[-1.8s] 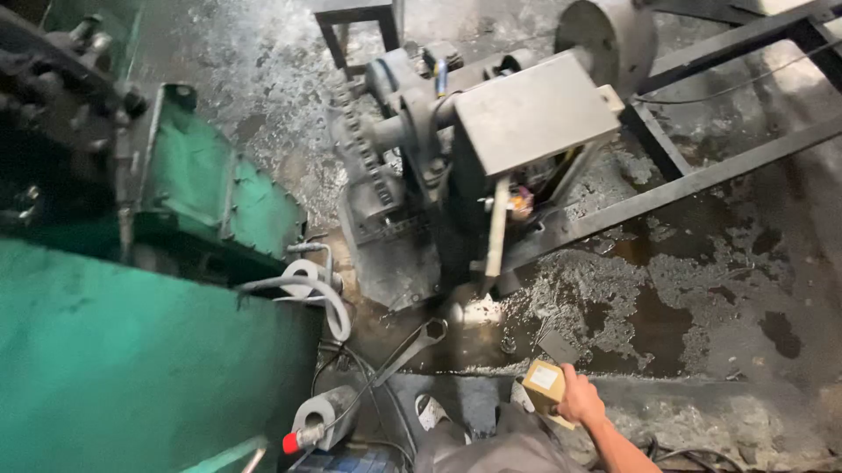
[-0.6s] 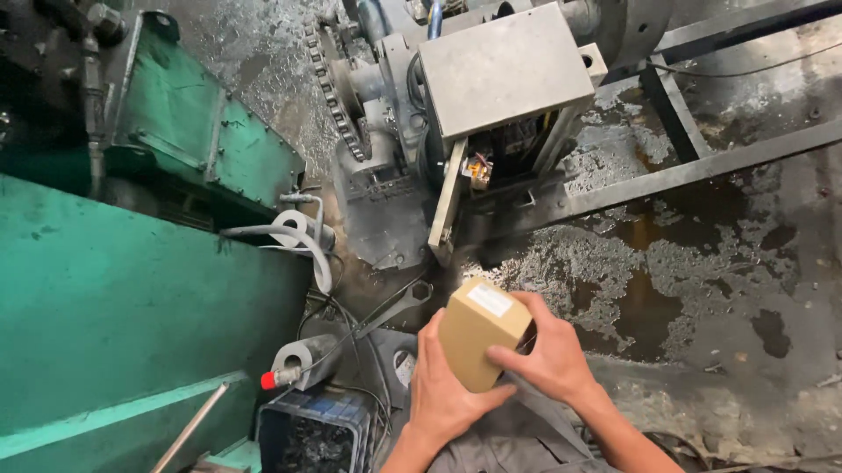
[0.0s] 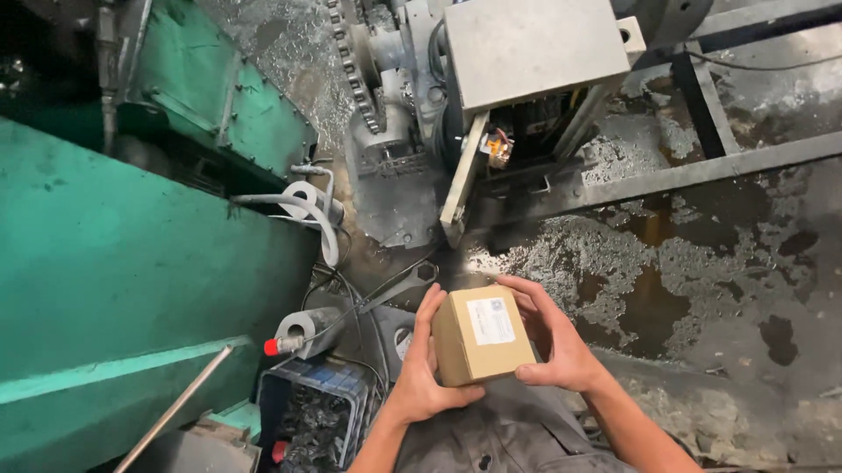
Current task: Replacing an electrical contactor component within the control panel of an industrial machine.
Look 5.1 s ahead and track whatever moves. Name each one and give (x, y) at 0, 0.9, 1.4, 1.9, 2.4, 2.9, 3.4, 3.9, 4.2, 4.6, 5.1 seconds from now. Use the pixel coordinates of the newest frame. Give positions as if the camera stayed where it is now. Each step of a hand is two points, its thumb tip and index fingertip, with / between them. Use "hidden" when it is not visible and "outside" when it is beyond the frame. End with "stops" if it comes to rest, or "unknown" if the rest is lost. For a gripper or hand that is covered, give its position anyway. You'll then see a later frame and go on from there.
small cardboard box: (482, 336) (463, 377) (482, 369) (532, 387) (555, 377) (563, 366) (553, 351) (535, 370) (490, 383) (466, 375) (446, 374)
black and white electrical contactor: hidden hidden (463, 354) (497, 362) (507, 375) (513, 369) (504, 357) (497, 363) (483, 376) (468, 372) (536, 364)
clear plastic bag: hidden hidden hidden hidden (507, 373) (513, 366) (504, 356) (496, 362) (483, 376) (468, 371) (565, 360)
left hand: (480, 395)/(443, 291) (467, 401)/(453, 331) (469, 403)/(447, 321) (476, 363)/(475, 340) (468, 320)/(488, 334) (451, 316)/(500, 332) (438, 309)/(489, 313) (456, 316)/(475, 311) (457, 315)/(470, 330) (432, 308)/(459, 328) (414, 329)/(472, 342)
right hand: (515, 376)/(497, 280) (470, 375)/(468, 330) (500, 364)/(505, 304) (528, 379)/(516, 349) (564, 432)/(558, 387) (599, 448)/(595, 415) (579, 410)/(574, 386) (537, 402)/(531, 374) (482, 394)/(487, 360) (479, 376)/(485, 361) (621, 325)/(607, 321)

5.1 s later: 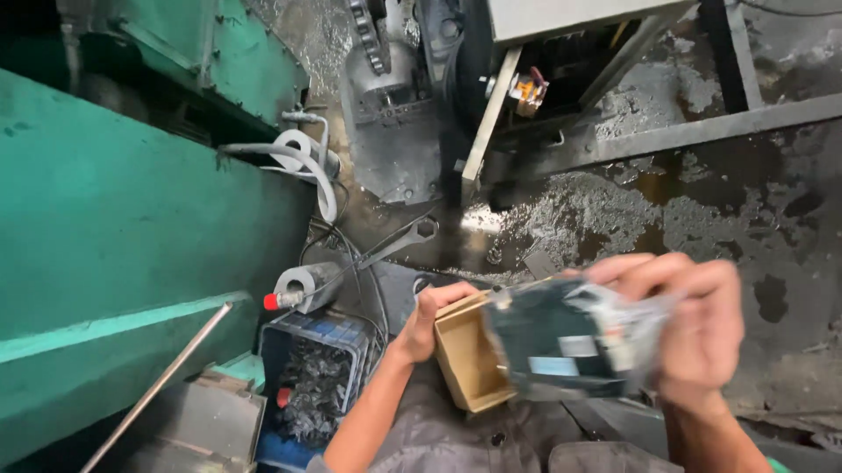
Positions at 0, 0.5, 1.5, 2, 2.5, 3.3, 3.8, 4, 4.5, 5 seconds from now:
small cardboard box: (471, 355) (440, 353) (593, 309) (518, 302) (357, 382) (220, 435) (221, 371) stops
black and white electrical contactor: (566, 339) (668, 316) (720, 409) (699, 325) (617, 321) (509, 317) (329, 352) (315, 341) (404, 340) (399, 329)
clear plastic bag: (599, 335) (675, 308) (732, 403) (707, 317) (621, 314) (508, 311) (333, 342) (321, 331) (409, 323) (408, 320)
left hand: (425, 296)/(483, 306) (344, 323)/(438, 303) (570, 258)/(564, 237) (451, 284)/(475, 277) (326, 436)/(353, 399) outside/(257, 457) (284, 372)/(300, 323) (307, 364)/(327, 311) (388, 363)/(378, 324) (381, 354)/(368, 301)
right hand: (669, 299)/(648, 293) (718, 285)/(684, 272) (788, 362)/(775, 370) (742, 281)/(729, 298) (544, 216)/(543, 227) (510, 272)/(513, 277) (336, 283)/(342, 295) (342, 284)/(344, 290) (439, 317)/(439, 289) (442, 293)/(444, 296)

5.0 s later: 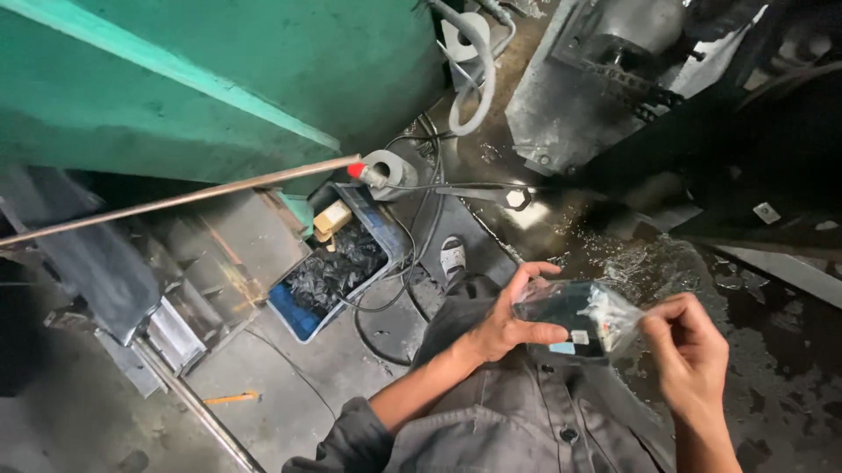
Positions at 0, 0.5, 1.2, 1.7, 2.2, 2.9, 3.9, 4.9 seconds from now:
black and white electrical contactor: (574, 319) (562, 315) (599, 348) (582, 375) (595, 383) (584, 362) (588, 361) (598, 386)
clear plastic bag: (592, 319) (575, 314) (600, 345) (588, 365) (598, 375) (585, 364) (589, 370) (591, 394)
left hand: (558, 336)/(557, 271) (539, 319)/(557, 282) (568, 337)/(594, 305) (604, 342)/(599, 339) (621, 331)/(613, 340) (567, 287)/(573, 313) (576, 283)/(590, 314) (599, 411)/(593, 348)
right hand: (642, 319)/(643, 323) (651, 309)/(666, 294) (652, 339)/(653, 347) (605, 356)/(613, 358) (626, 357)/(627, 354) (611, 378)/(619, 386) (606, 425)/(624, 425) (613, 400)/(629, 413)

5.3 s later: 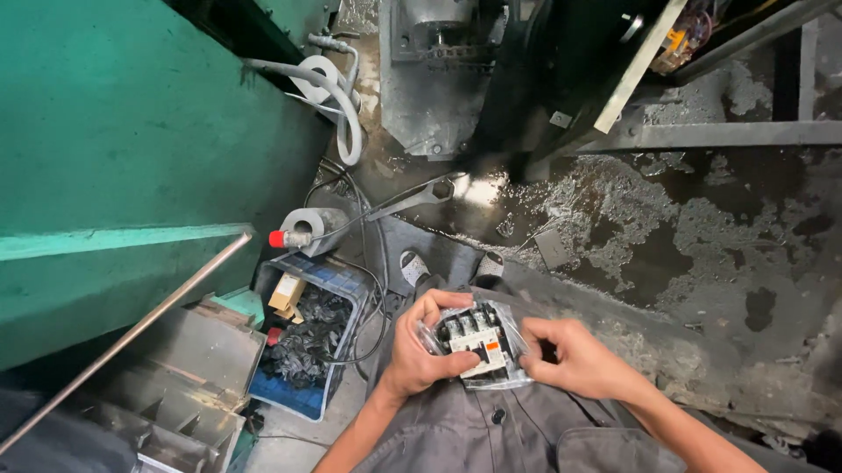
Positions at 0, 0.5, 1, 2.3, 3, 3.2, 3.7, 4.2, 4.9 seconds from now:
black and white electrical contactor: (476, 346) (458, 291) (489, 268) (593, 259) (587, 235) (584, 225) (580, 265) (494, 283) (429, 305)
clear plastic bag: (492, 352) (468, 315) (475, 286) (511, 259) (500, 266) (499, 287) (339, 263) (296, 382) (326, 298)
left hand: (475, 358)/(445, 325) (440, 278)/(414, 283) (437, 248)/(451, 248) (480, 289)/(482, 284) (441, 306)/(441, 302) (446, 338)/(434, 337) (327, 331)/(321, 338) (297, 370)/(296, 371) (373, 330)/(393, 246)
right hand: (523, 360)/(542, 353) (481, 337)/(499, 304) (482, 305)/(488, 222) (568, 290)/(589, 197) (586, 253)/(596, 182) (580, 243)/(598, 181) (659, 266)/(597, 166) (510, 350)/(543, 192) (436, 365)/(445, 254)

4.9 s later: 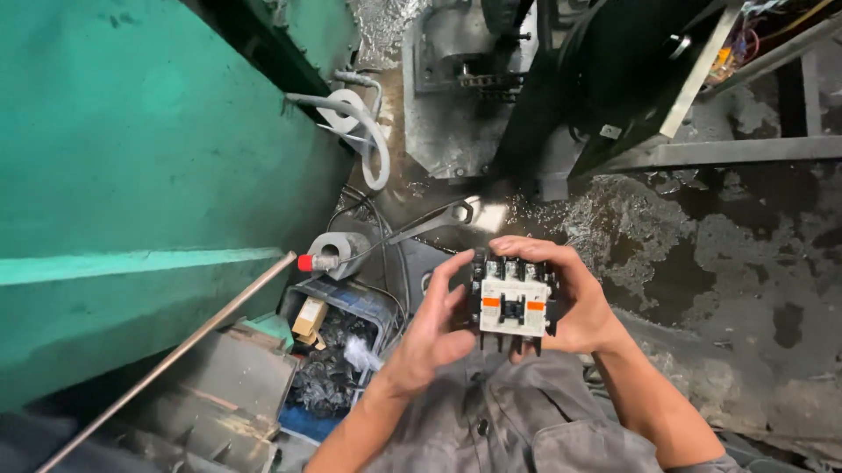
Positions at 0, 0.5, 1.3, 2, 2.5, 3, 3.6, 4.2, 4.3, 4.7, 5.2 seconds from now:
black and white electrical contactor: (513, 302) (576, 301) outside outside outside stops
left hand: (463, 327)/(461, 253) (592, 320)/(555, 238) (639, 286)/(601, 223) (514, 237)/(518, 239) (492, 217)/(465, 190) (488, 115)/(466, 86) (470, 90)/(449, 68) (469, 109)/(449, 85) (470, 109)/(450, 85) (537, 63)/(530, 54) outside
right hand: (519, 362)/(527, 254) (576, 330)/(595, 264) (828, 265)/outside (826, 51)/(817, 55) unknown

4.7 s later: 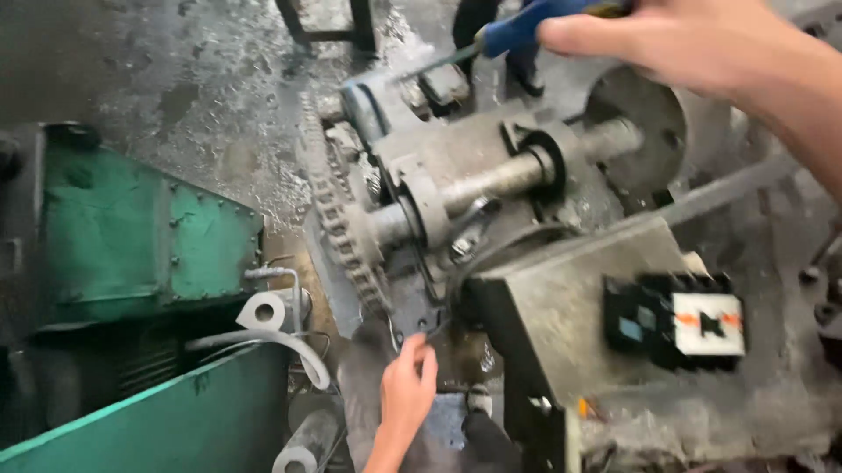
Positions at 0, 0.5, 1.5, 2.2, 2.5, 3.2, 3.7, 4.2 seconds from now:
blue and yellow screwdriver: (513, 33) (587, 266) outside outside outside outside outside hidden
black headlamp with curved band: (470, 231) (468, 214) outside outside outside outside outside hidden
left hand: (430, 354)/(421, 339) (451, 248)/(443, 244) outside outside outside outside outside outside
right hand: (558, 43)/(585, 48) outside outside outside outside outside outside unknown

